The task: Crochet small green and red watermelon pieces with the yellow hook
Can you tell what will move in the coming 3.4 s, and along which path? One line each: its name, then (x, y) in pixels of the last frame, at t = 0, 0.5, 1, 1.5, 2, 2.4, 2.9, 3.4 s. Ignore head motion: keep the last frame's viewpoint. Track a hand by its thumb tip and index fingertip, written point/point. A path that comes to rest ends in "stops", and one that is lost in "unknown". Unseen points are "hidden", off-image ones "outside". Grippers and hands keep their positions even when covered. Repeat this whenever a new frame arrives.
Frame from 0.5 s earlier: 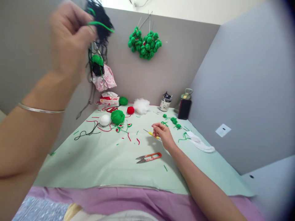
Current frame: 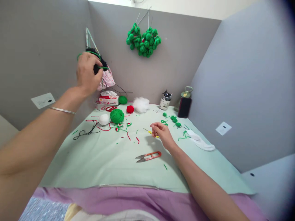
tangled black yarn bundle: (97, 63) (94, 110) stops
thin metal yarn needle: (151, 126) (149, 128) (143, 129) (145, 130) (144, 129) (147, 128) (148, 129) (145, 128)
loose black yarn strand: (85, 132) (94, 131) (104, 130) (105, 129) (106, 129) (105, 128) (111, 128) (113, 129)
right hand: (151, 126)/(151, 128) (149, 128)/(149, 129) (148, 129)/(147, 133) (145, 132)/(146, 136) (146, 132)/(146, 135) (148, 129)/(148, 133) (151, 126)/(151, 127) (147, 131)/(145, 130)

